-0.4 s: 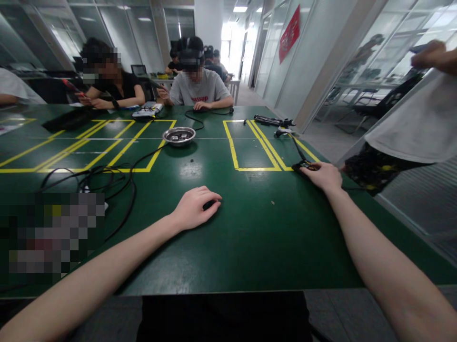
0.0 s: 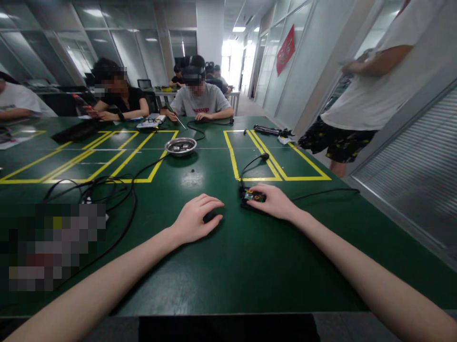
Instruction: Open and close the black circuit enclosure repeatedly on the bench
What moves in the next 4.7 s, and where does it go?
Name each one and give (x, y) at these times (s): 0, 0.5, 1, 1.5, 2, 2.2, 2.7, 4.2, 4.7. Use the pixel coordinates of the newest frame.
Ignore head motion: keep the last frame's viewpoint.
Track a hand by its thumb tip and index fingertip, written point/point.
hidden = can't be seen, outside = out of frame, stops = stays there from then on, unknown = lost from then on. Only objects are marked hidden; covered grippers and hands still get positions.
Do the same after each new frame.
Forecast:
circuit board with black power cord: (253, 196) (231, 227) (227, 222) (228, 219) (228, 219) (228, 218) (229, 217) (228, 225) (228, 221)
black enclosure base: (248, 202) (230, 241) (233, 228) stops
left hand: (221, 216)/(225, 208) (225, 234)/(221, 229) (221, 226)/(218, 220) (220, 224)/(221, 214) (220, 223)/(219, 216) (219, 221)/(218, 215) (219, 220)/(218, 214) (209, 214)/(192, 225) (210, 209)/(197, 221)
right hand: (248, 202)/(247, 196) (229, 240)/(225, 224) (227, 237)/(225, 215) (224, 233)/(223, 211) (235, 218)/(234, 205) (241, 229)/(238, 213) (239, 227)/(235, 212) (247, 225)/(248, 228) (243, 218)/(242, 223)

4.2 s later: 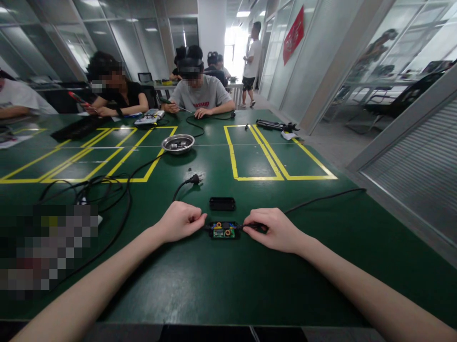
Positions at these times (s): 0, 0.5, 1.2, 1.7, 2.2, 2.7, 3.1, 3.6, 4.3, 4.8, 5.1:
black enclosure lid: (222, 203) (222, 203) (222, 203) (222, 203) (225, 209) (228, 209) (225, 211) (224, 214) (224, 224) (224, 220) (226, 221)
left hand: (205, 216)/(187, 227) (206, 210)/(193, 223) (211, 209)/(201, 222) (216, 211)/(212, 206) (224, 239)/(218, 220) (222, 238)/(224, 199) (223, 239)/(227, 204) (223, 239)/(222, 213) (222, 239)/(217, 222) (224, 234)/(220, 219) (225, 232)/(220, 219)
right hand: (244, 229)/(245, 232) (241, 220)/(239, 226) (240, 219)/(237, 223) (236, 217)/(231, 211) (238, 220)/(230, 219) (238, 218)/(232, 206) (236, 218)/(229, 206) (236, 219)/(230, 213) (234, 235)/(229, 223) (232, 234)/(225, 217) (230, 232)/(225, 218)

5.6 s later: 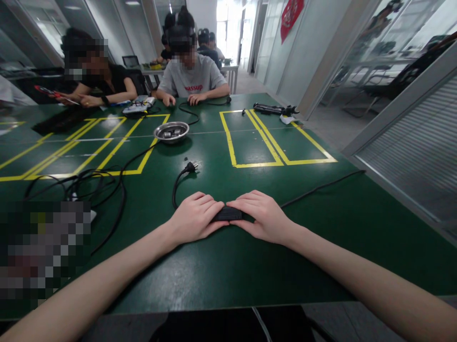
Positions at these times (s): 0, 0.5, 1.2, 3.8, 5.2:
black enclosure lid: (227, 213) (227, 213) (227, 212) (322, 157) hidden
black enclosure base: (227, 218) (227, 218) (229, 219) (319, 162) (315, 162)
left hand: (229, 223)/(224, 208) (226, 223)/(222, 209) (226, 223)/(222, 209) (218, 221)/(226, 206) (218, 221)/(224, 213)
right hand: (229, 222)/(223, 208) (232, 221)/(227, 209) (240, 218)/(228, 210) (315, 162)/(321, 153) unknown

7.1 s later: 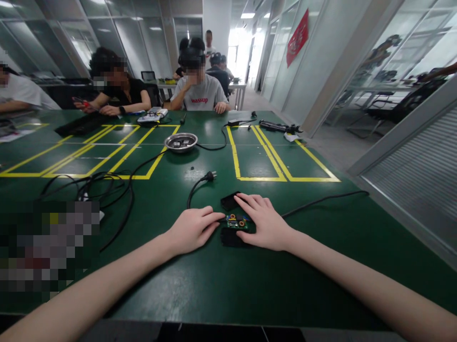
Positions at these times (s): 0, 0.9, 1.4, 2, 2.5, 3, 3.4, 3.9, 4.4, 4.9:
circuit board with black power cord: (236, 222) (231, 215) (231, 216) (232, 231) (231, 229) (230, 224) stops
black enclosure lid: (231, 200) (231, 201) (231, 201) (231, 201) (231, 201) (231, 201) (232, 200) (230, 208) (232, 209) (232, 211)
left hand: (217, 223)/(223, 217) (216, 216)/(218, 214) (213, 214)/(213, 217) (214, 222)/(205, 232) (215, 219)/(208, 228) (216, 217)/(214, 223) (214, 214)/(221, 207) (222, 235)/(223, 215) (221, 234)/(223, 206) (221, 235)/(226, 207)
right hand: (237, 233)/(230, 198) (250, 215)/(246, 209) (253, 215)/(256, 219) (255, 229)/(258, 233) (244, 218)/(249, 227) (241, 212)/(241, 217) (240, 208)/(237, 200) (243, 212)/(236, 213) stops

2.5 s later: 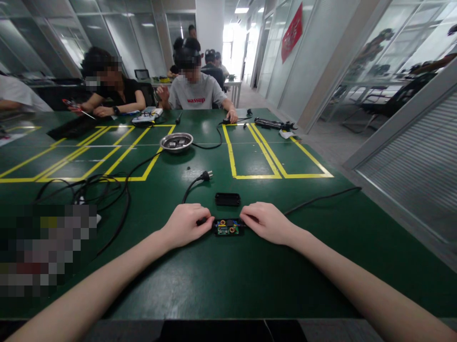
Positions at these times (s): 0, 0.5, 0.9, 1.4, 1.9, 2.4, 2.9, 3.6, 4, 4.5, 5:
black enclosure lid: (228, 199) (228, 199) (228, 199) (226, 206) (228, 208) (228, 210) (228, 220) (226, 218) (228, 220) (229, 221) (229, 223)
left hand: (212, 218)/(206, 226) (213, 215)/(211, 221) (211, 213)/(218, 205) (220, 233)/(220, 213) (218, 232)/(220, 204) (218, 233)/(223, 206) (219, 233)/(220, 219) (225, 227)/(223, 215) (226, 227)/(226, 214) (226, 228)/(224, 216) (230, 233)/(227, 215)
right hand: (241, 215)/(246, 224) (238, 210)/(238, 215) (237, 206)/(234, 198) (239, 210)/(233, 211) (237, 211)/(230, 209) (237, 213)/(231, 211) (238, 231)/(235, 220) (229, 226)/(225, 215) (227, 231)/(226, 217) (230, 228)/(228, 217) (231, 229)/(227, 221)

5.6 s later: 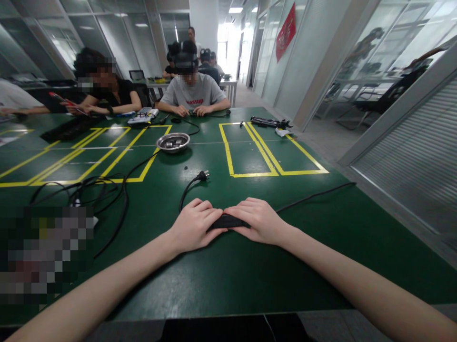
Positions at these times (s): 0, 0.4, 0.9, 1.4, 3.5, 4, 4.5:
circuit board with black power cord: hidden hidden hidden hidden (307, 170) (300, 172) (292, 174)
black enclosure lid: (226, 219) (219, 221) (224, 216) (286, 160) hidden hidden hidden
black enclosure base: (226, 225) (220, 228) (225, 224) (284, 166) (304, 175) (304, 175) (287, 177)
left hand: (228, 229)/(223, 216) (226, 222)/(222, 229) (225, 226)/(219, 217) (215, 219)/(222, 197) (218, 225)/(224, 215) stops
right hand: (229, 227)/(223, 216) (231, 229)/(219, 221) (229, 231)/(218, 213) (277, 167)/(280, 150) (313, 168)/(317, 167) unknown

